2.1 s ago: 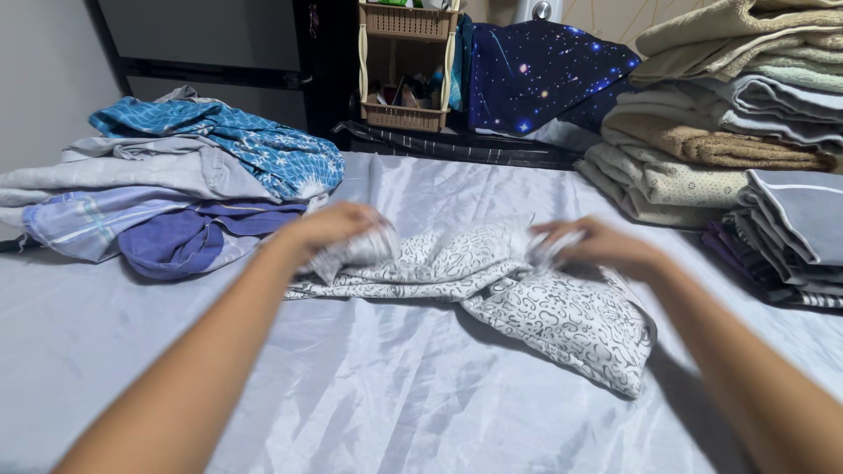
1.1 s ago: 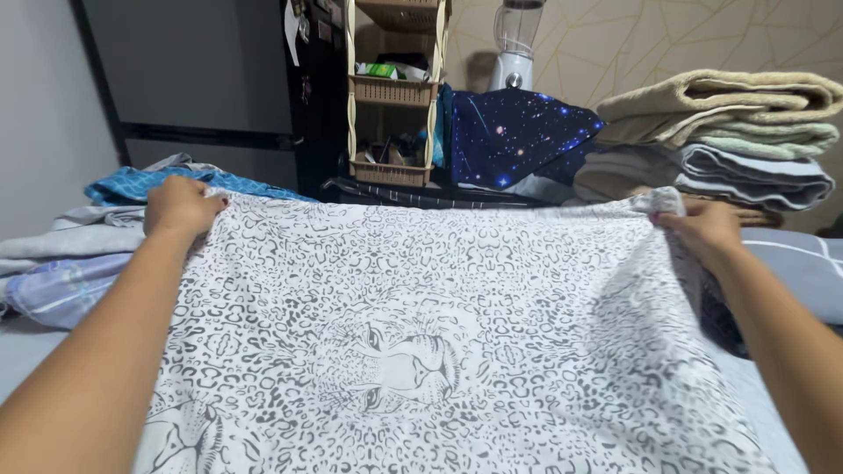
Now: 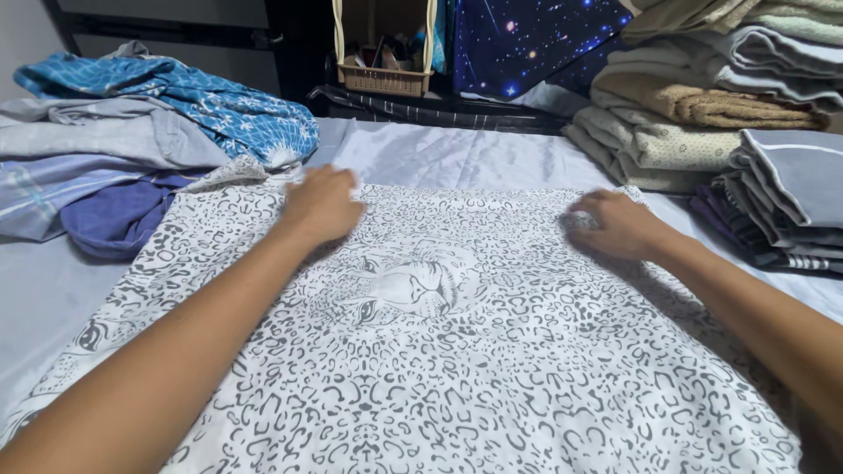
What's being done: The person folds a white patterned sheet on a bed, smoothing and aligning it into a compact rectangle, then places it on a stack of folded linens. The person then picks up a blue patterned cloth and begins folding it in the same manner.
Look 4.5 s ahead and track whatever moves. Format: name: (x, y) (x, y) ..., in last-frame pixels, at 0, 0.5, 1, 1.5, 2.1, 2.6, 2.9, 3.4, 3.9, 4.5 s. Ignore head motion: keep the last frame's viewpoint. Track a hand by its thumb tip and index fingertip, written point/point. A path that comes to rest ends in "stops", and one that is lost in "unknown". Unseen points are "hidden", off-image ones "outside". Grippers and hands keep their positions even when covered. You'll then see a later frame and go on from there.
white leopard-print sheet: (428, 329) (426, 329) (435, 325) (397, 313) (352, 292) (459, 339) (438, 332) (425, 328) (421, 322) (412, 279)
left hand: (358, 210)/(350, 188) (453, 221)/(450, 228) (407, 212)/(391, 191) (616, 219)/(629, 164) (568, 175)/(579, 158) (573, 203)/(578, 150) (461, 199)/(447, 167) (314, 205)/(308, 189) (257, 184)/(236, 171) (146, 11)/outside
right hand: (562, 225)/(564, 208) outside/(510, 414) (614, 235)/(648, 238) (622, 227)/(628, 186) (748, 267)/(697, 244) outside (625, 229)/(618, 206) (547, 209)/(543, 192) (572, 211)/(575, 180) (705, 91)/(728, 57)

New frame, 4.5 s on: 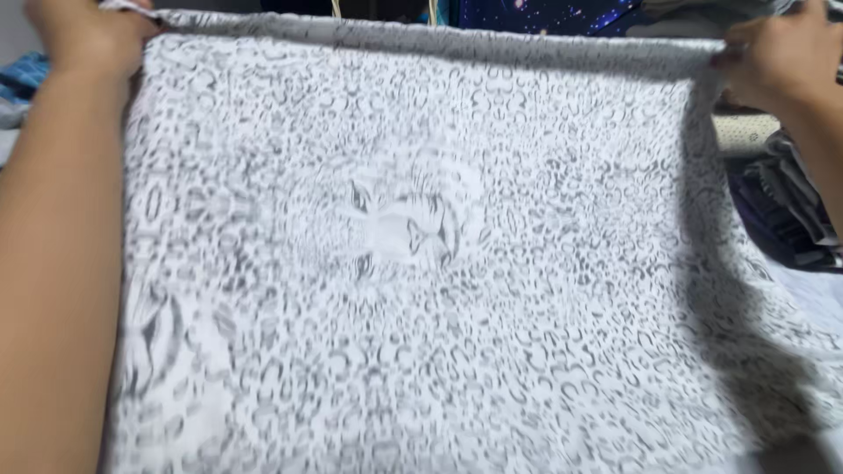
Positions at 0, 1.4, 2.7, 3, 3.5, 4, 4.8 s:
white leopard-print sheet: (421, 276) (461, 302) (449, 288) (452, 291) (459, 285) (468, 279) (463, 285)
left hand: (146, 15)/outside (292, 204)/(282, 196) (450, 193)/(447, 188) (363, 238)/(333, 200) (443, 211)/(426, 180) (287, 222)/(254, 186) (286, 222)/(265, 192)
right hand: (718, 73)/(741, 37) (638, 202)/(610, 183) (486, 199)/(474, 173) (562, 236)/(557, 209) (492, 211)/(502, 180) (643, 216)/(649, 189) (624, 221)/(632, 195)

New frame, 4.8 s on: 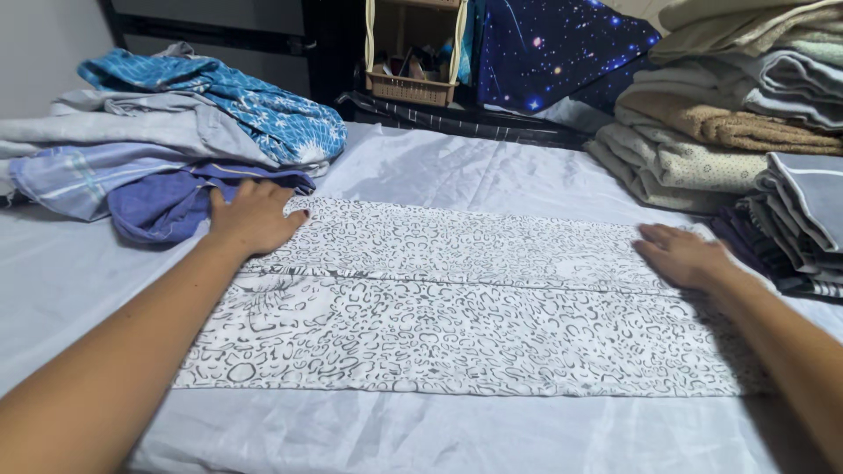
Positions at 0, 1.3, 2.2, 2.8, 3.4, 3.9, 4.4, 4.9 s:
white leopard-print sheet: (468, 292) (486, 278) (504, 254) (491, 247) (500, 242) (499, 218) (493, 232) (534, 240)
left hand: (303, 219)/(284, 189) (380, 209)/(355, 186) (494, 328)/(497, 285) (262, 208)/(271, 200) (284, 209)/(279, 193) (248, 166)/(264, 163) (240, 186)/(256, 171) (478, 240)/(474, 204)
right hand: (626, 242)/(634, 218) (568, 238)/(573, 213) (534, 355)/(510, 327) (698, 268)/(696, 246) (738, 277)/(724, 249) (763, 213)/(783, 208) (738, 234)/(752, 232) (485, 236)/(475, 214)

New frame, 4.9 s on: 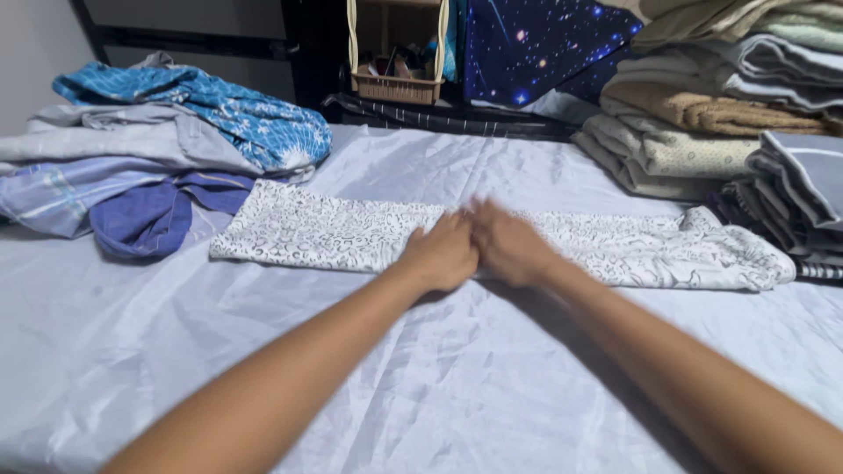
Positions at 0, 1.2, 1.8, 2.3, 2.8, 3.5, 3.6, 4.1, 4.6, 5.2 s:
white leopard-print sheet: (527, 244) (512, 245) (514, 247) (508, 246) (556, 252) (564, 248) (564, 249) (562, 252) (527, 244) (570, 245)
left hand: (471, 246)/(466, 210) (298, 223)/(284, 217) (288, 209)/(301, 217) (267, 158)/(281, 162) (433, 182)/(424, 165) (429, 248)/(411, 207) (423, 252)/(412, 207) (394, 244)/(362, 203) (340, 187)/(350, 163) (458, 227)/(447, 187)
right hand: (478, 242)/(467, 220) (427, 248)/(425, 215) (431, 251)/(429, 221) (428, 251)/(428, 221) (456, 213)/(459, 187) (441, 221)/(441, 179) (422, 229)/(426, 192) (421, 249)/(427, 223) (431, 254)/(431, 229) (470, 222)/(467, 221)

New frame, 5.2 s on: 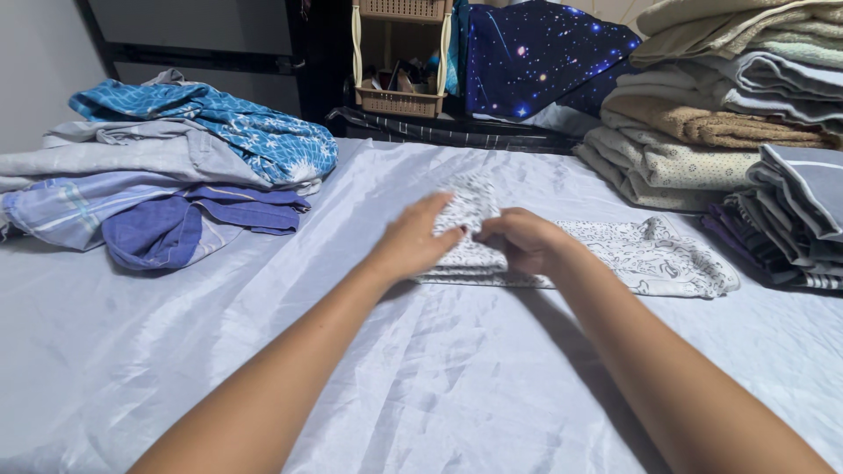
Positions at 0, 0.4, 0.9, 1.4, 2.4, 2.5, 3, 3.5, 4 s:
white leopard-print sheet: (573, 250) (581, 246) (573, 251) (564, 255) (454, 254) (448, 255) (423, 243) (463, 242) (497, 235)
left hand: (462, 233)/(451, 194) (481, 267)/(468, 228) (478, 268)/(466, 230) (438, 234)/(415, 210) (396, 189)/(402, 168) (407, 185)/(409, 165) (341, 214)/(351, 184) (361, 195)/(371, 163) (473, 185)/(471, 179)
right hand: (474, 228)/(471, 227) (494, 231)/(511, 219) (489, 232)/(511, 198) (456, 246)/(462, 224) (499, 207)/(475, 216) (492, 206)/(468, 215) (417, 223)/(434, 178) (423, 200)/(420, 211) (495, 182)/(456, 216)

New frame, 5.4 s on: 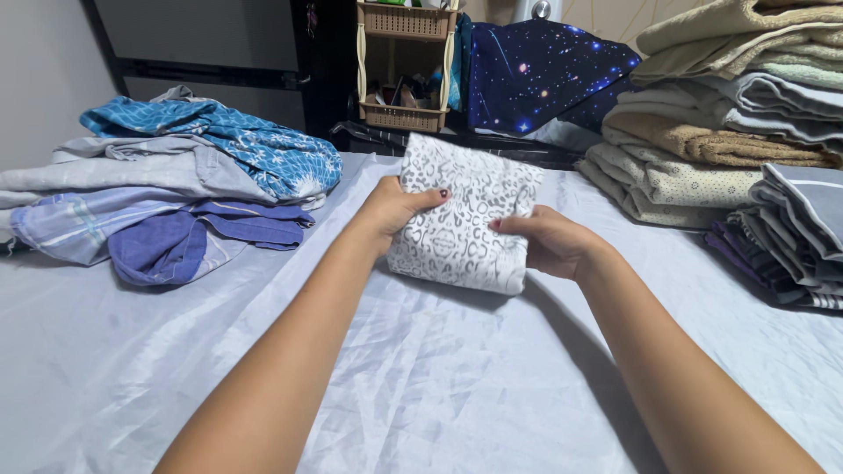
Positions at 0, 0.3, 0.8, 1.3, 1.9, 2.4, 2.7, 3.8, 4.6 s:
white leopard-print sheet: (464, 217) (473, 179) (456, 230) (456, 237) (455, 236) (454, 242) (459, 223) outside (568, 186)
left hand: (447, 193)/(446, 187) (451, 173)/(455, 148) (428, 218)/(424, 221) (427, 224)/(421, 222) (423, 220)/(422, 219) (429, 232)/(425, 230) (424, 211)/(428, 199) (797, 140)/(786, 115) (487, 128)/(500, 117)
right hand: (499, 214)/(490, 210) (523, 174)/(527, 150) (501, 224)/(500, 234) (488, 234)/(495, 229) (487, 234)/(494, 232) (489, 239)/(498, 232) (501, 223)/(500, 209) outside (649, 184)/(629, 158)

